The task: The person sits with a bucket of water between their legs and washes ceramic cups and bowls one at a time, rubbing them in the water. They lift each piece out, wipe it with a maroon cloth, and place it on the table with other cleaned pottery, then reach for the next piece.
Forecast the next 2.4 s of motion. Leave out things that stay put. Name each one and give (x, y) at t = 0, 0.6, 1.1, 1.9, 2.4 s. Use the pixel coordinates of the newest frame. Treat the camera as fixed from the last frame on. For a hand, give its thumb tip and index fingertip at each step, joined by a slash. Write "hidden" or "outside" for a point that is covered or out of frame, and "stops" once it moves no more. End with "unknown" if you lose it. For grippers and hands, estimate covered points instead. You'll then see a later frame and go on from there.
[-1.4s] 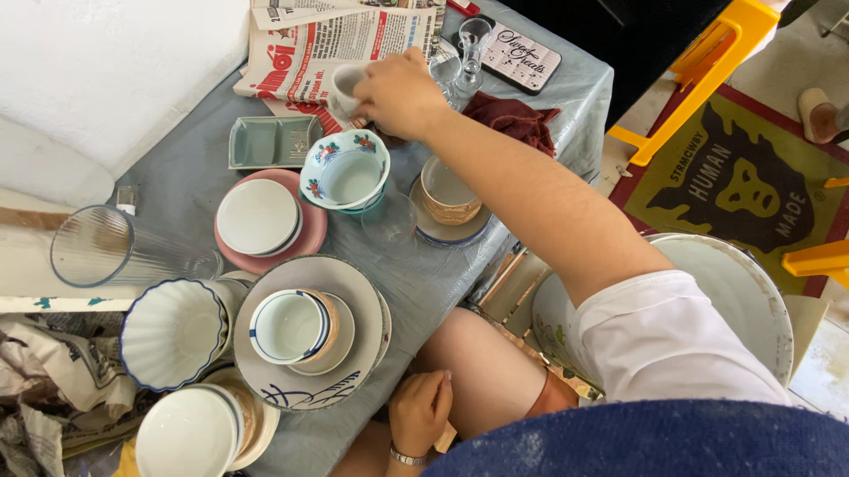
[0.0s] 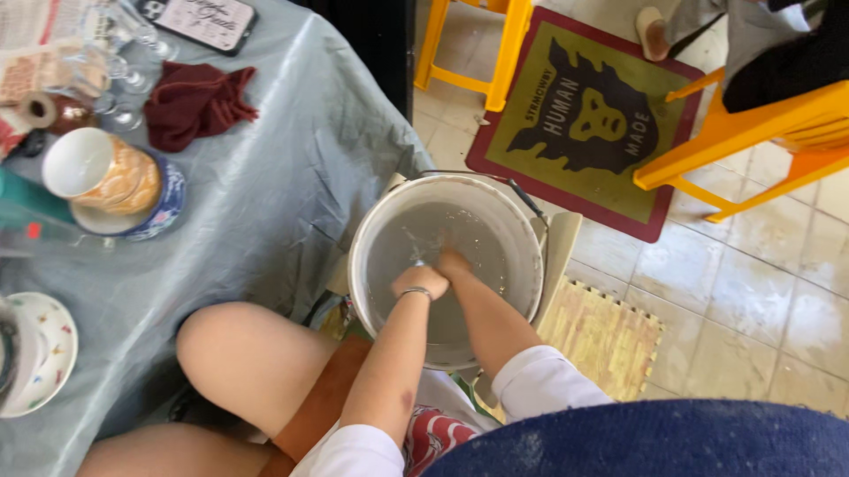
left hand: (433, 284)/(428, 280) (413, 225)/(413, 222) (417, 280)/(410, 253) (438, 241)/(421, 218) (421, 247)/(407, 255)
right hand: (428, 257)/(437, 236) (426, 218)/(415, 225) (444, 267)/(450, 265) (432, 217)/(420, 223) (441, 266)/(441, 253)

